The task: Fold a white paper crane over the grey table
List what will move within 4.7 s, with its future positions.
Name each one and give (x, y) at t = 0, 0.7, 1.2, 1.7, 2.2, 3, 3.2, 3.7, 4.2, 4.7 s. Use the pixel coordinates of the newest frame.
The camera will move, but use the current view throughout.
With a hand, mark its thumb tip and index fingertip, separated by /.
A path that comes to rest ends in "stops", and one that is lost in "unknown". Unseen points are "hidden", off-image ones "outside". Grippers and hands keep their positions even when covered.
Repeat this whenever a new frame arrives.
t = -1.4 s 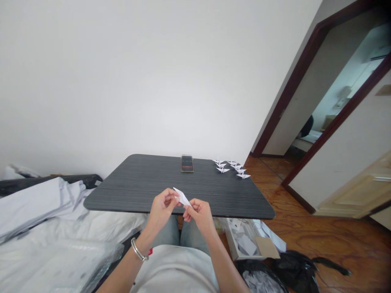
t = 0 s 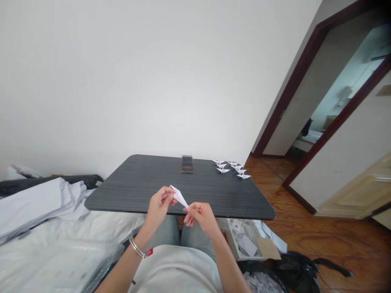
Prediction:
white folded paper crane: (180, 196) (176, 202) (185, 210) (184, 204) stops
left hand: (175, 195)/(175, 194) (180, 199)/(177, 196) (187, 212)/(182, 209) (187, 204)/(180, 206) (186, 205)/(184, 201) (182, 202)/(187, 201) (185, 203)/(185, 201) (185, 201)/(182, 198) (186, 198)/(187, 207) (186, 200)/(181, 195)
right hand: (186, 207)/(183, 212) (189, 204)/(186, 211) (194, 200)/(192, 205) (186, 205)/(185, 208) (187, 205)/(187, 203) (193, 204)/(188, 203) (191, 204)/(188, 200) (190, 205)/(188, 203) stops

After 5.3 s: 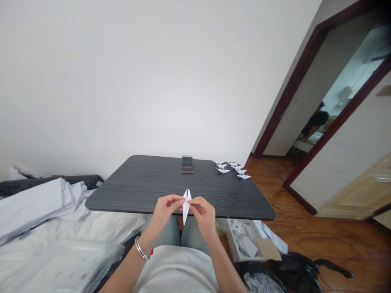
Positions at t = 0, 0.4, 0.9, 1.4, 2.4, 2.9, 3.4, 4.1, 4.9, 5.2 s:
left hand: (186, 201)/(186, 201) (188, 205)/(187, 205) (188, 202)/(185, 203) (187, 202)/(185, 197) (189, 206)/(188, 207) (189, 207)/(188, 209) (187, 210)/(185, 211) (188, 209)/(186, 210) (187, 207)/(183, 208) (188, 208)/(181, 206)

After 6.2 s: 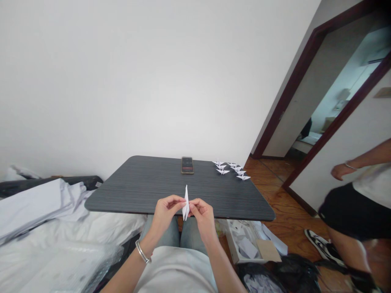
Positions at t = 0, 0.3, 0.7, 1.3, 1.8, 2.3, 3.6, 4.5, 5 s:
white folded paper crane: (186, 204) (186, 204) (189, 203) (187, 204) (188, 203) (187, 205) (186, 213) stops

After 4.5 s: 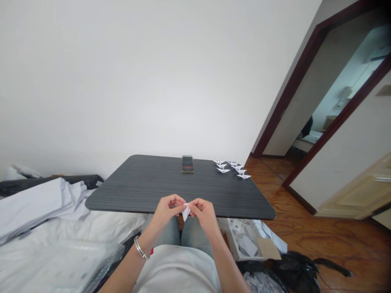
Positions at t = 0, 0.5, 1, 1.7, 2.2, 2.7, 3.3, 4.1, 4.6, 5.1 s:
white folded paper crane: (186, 211) (185, 210) (184, 208) (185, 208) (186, 209) (184, 206) (185, 207) (184, 202) (183, 202) (189, 197)
left hand: (189, 205)/(185, 207) (187, 204)/(183, 202) (186, 204)/(184, 203) (188, 203)/(185, 207) (188, 202)/(187, 207) (185, 199)/(184, 206) (187, 202)/(187, 204) (186, 202)/(185, 205) (177, 192)/(181, 204) (187, 200)/(187, 203)

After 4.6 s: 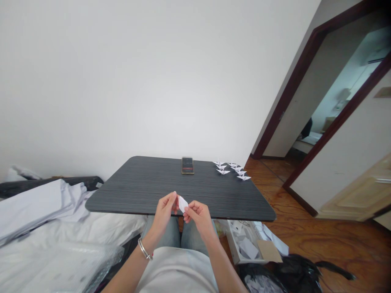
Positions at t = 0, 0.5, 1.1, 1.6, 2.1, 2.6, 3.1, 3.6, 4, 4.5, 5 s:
white folded paper crane: (183, 203) (189, 198) (188, 200) (187, 199) (188, 198) (189, 198) (190, 200) (189, 205) (189, 209) (190, 208) (190, 212)
left hand: (177, 194)/(181, 205) (187, 201)/(187, 204) (188, 206)/(187, 203) (187, 205)/(187, 203) (186, 205)/(188, 203) (187, 205)/(188, 204) (186, 205)/(188, 201) (183, 206)/(187, 207) (183, 211)/(188, 211) (186, 211)/(186, 213) (187, 214)/(186, 215)
right hand: (185, 207)/(186, 212) (190, 201)/(189, 206) (191, 202)/(192, 203) (189, 205)/(187, 202) (190, 205)/(187, 201) (192, 205)/(189, 201) (193, 203)/(190, 204) (196, 206)/(191, 208) (195, 208)/(192, 207) (194, 209)/(191, 202) (194, 209)/(193, 209)

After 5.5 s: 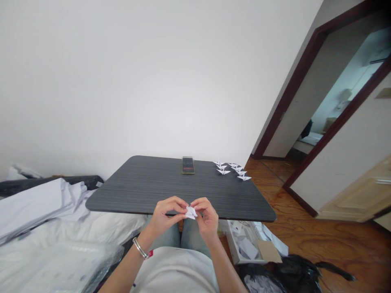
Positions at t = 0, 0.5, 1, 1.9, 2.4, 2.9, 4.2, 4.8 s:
white folded paper crane: (191, 212) (191, 207) (189, 198) (189, 198) (189, 198) (186, 203) (189, 199) (188, 199)
left hand: (187, 216)/(187, 216) (187, 210)/(186, 211) (188, 204)/(187, 201) (186, 203)/(184, 201) (189, 204)/(188, 204) (185, 200)/(186, 200) (190, 205)/(185, 196) (187, 203)/(186, 201)
right hand: (195, 210)/(194, 213) (194, 210)/(196, 206) (191, 204)/(190, 202) (190, 203)/(189, 202) (191, 203)/(189, 203) stops

